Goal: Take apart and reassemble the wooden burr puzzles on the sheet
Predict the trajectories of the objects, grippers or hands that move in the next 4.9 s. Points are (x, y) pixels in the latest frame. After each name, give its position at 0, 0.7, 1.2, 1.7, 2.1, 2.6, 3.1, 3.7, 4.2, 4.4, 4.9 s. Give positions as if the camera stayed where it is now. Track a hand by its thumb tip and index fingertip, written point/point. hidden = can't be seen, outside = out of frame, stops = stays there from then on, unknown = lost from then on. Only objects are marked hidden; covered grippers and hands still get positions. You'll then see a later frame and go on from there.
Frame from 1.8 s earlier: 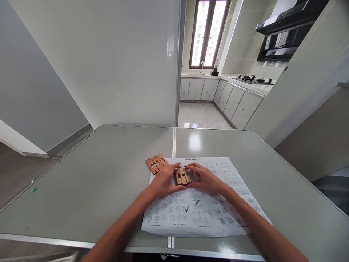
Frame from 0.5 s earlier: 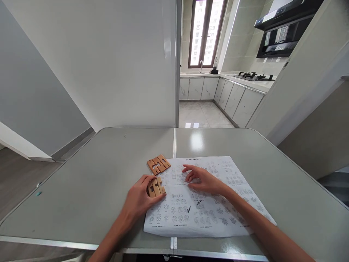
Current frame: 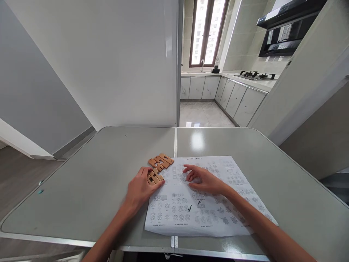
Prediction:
left hand: (163, 180)/(153, 172) (146, 157)/(145, 157) (150, 160)/(149, 158) (150, 159)/(151, 157) (164, 165)/(158, 156) (170, 165)/(165, 158) (171, 164)/(165, 158) (169, 169)/(161, 155) (171, 168)/(164, 155) (173, 166)/(166, 155) (176, 166)/(167, 152)

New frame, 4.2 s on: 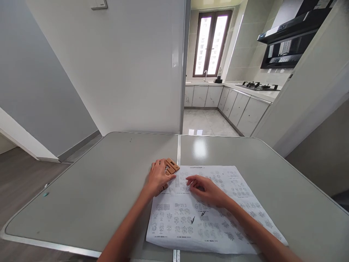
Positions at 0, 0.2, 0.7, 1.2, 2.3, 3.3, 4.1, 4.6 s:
dark wooden slotted puzzle plank: hidden hidden hidden hidden (187, 187) (177, 165) (182, 177) (185, 177)
dark wooden slotted puzzle plank: (173, 165) (174, 165) (175, 164) (178, 164) (198, 177) (196, 176) (195, 175) (194, 171)
dark wooden notched puzzle plank: (170, 169) (170, 168) (171, 167) (175, 167) (194, 183) (193, 188) stops
left hand: (174, 176)/(168, 162) (177, 174)/(170, 162) (180, 174)/(171, 159) (184, 173)/(174, 163) (198, 203)/(197, 170) (170, 159)/(181, 160) (182, 173)/(173, 180) (180, 173)/(175, 183)
right hand: (192, 189)/(186, 182) (193, 189)/(186, 182) (193, 189)/(186, 182) (193, 189)/(186, 181) (199, 175)/(199, 174) (198, 180)/(198, 173) (200, 179)/(199, 174) (198, 174)/(194, 176)

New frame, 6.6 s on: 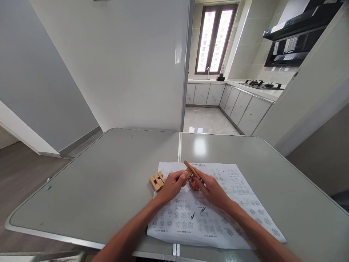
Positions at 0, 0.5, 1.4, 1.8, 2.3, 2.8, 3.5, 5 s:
dark wooden slotted puzzle plank: (188, 173) (187, 174) (193, 168) (193, 169) (184, 162) (182, 164) (182, 165) (190, 168)
dark wooden slotted puzzle plank: (193, 170) (191, 171) (190, 168) (190, 170) (183, 164) (182, 162) (183, 163) (186, 167)
dark wooden notched puzzle plank: (194, 184) (194, 184) (194, 184) (194, 184) (194, 184) (191, 179) (205, 173) (194, 171)
left hand: (186, 172)/(181, 184) (186, 172)/(179, 183) (191, 171)/(189, 181) (192, 172)/(190, 183) (184, 165)/(185, 174) (181, 163)/(185, 171) (181, 163)/(184, 172) (190, 173)/(185, 180)
right hand: (196, 178)/(191, 166) (196, 181)/(190, 167) (199, 177)/(192, 166) (198, 178)/(191, 170) (197, 176)/(197, 163) (194, 181)/(196, 182) (207, 164)/(204, 170) (199, 174)/(191, 172)

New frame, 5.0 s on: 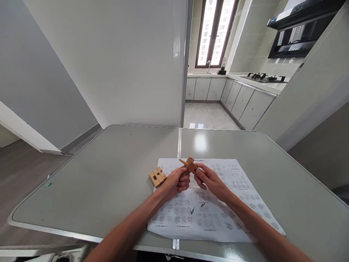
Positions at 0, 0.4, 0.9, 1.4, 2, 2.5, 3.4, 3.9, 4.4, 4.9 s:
dark wooden slotted puzzle plank: (189, 164) (187, 162) (188, 171) (193, 166) (194, 164) (211, 152) (228, 155) stops
dark wooden slotted puzzle plank: (184, 163) (182, 163) (183, 167) (192, 161) (193, 164) (212, 151) (231, 157) stops
dark wooden notched puzzle plank: (193, 167) (191, 167) (190, 166) (191, 162) (191, 163) (210, 153) (226, 157) stops
light wooden notched puzzle bar: (154, 180) (154, 180) (154, 180) (154, 180) (154, 180) (154, 180) (155, 178) (177, 177) (180, 179) (180, 170)
light wooden notched puzzle bar: (162, 174) (162, 174) (162, 174) (162, 174) (162, 174) (162, 174) (162, 173) (186, 174) (191, 181) (198, 169)
light wooden puzzle key bar: (158, 177) (158, 177) (158, 177) (158, 177) (158, 177) (158, 176) (158, 175) (182, 176) (186, 181) (186, 181)
left hand: (189, 169)/(184, 176) (185, 168)/(182, 175) (188, 170)/(183, 182) (192, 171)/(189, 180) (188, 167)/(188, 179) (180, 162)/(180, 171) (164, 179)/(159, 166) (186, 186)/(184, 167) (186, 194)/(186, 172) (185, 181)/(185, 162)
right hand: (198, 170)/(190, 168) (198, 170)/(193, 167) (197, 170)/(192, 173) (199, 168)/(193, 168) (197, 170)/(193, 175) (211, 157)/(209, 159) (222, 153)/(224, 157) (199, 167)/(199, 168) (192, 193)/(189, 175) (199, 177)/(195, 159)

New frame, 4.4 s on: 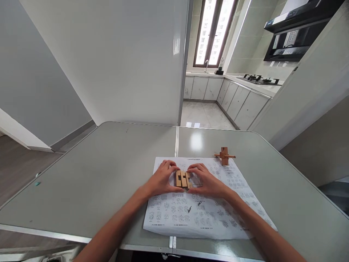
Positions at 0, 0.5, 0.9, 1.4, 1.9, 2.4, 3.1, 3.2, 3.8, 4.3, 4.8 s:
light wooden notched puzzle bar: (178, 178) (178, 169) (180, 169) (184, 170) (187, 170) (187, 171) (187, 172) (187, 171) (186, 173) (185, 173) (178, 162)
light wooden notched puzzle bar: (188, 180) (196, 169) (189, 168) (184, 170) (185, 168) (185, 169) (185, 170) (185, 169) (185, 171) (185, 170) (177, 159)
left hand: (183, 193)/(183, 171) (182, 180)/(182, 161) (184, 181)/(183, 162) (187, 185)/(185, 165) (188, 186)/(186, 166) (189, 187)/(187, 167) (190, 188)/(189, 167) (190, 188)/(189, 167) (191, 189)/(188, 167) (191, 188)/(188, 167) (185, 171)/(179, 155)
right hand: (189, 192)/(186, 174) (196, 176)/(192, 158) (193, 173)/(188, 170) (192, 171)/(185, 167) (191, 173)/(188, 170) (192, 173)/(189, 171) (193, 175)/(190, 172) (193, 174)/(191, 172) (193, 175)/(190, 171) (193, 174)/(190, 170) (185, 191)/(182, 170)

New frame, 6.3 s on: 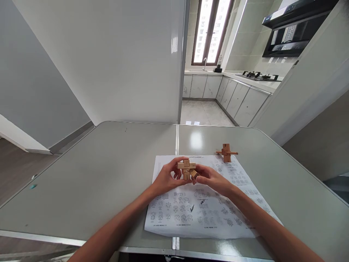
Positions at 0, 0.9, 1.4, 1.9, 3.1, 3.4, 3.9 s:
light wooden notched puzzle bar: (186, 169) (189, 176) (189, 178) (188, 174) (213, 154) (217, 155) (219, 156)
light wooden notched puzzle bar: (187, 166) (190, 172) (190, 173) (186, 172) (213, 153) (218, 154) (219, 155)
light wooden puzzle key bar: (194, 174) (194, 178) (193, 180) (192, 173) (210, 155) (215, 156) (217, 158)
left hand: (191, 181)/(189, 161) (192, 186)/(193, 167) (191, 187)/(193, 169) (193, 186)/(191, 166) (183, 164)/(180, 154) (178, 160)/(176, 152) (170, 154)/(169, 151)
right hand: (195, 179)/(187, 172) (193, 178)/(185, 174) (192, 180)/(186, 175) (194, 171)/(198, 181) (210, 154)/(209, 159) (214, 154)/(212, 159) (194, 167)/(195, 175)

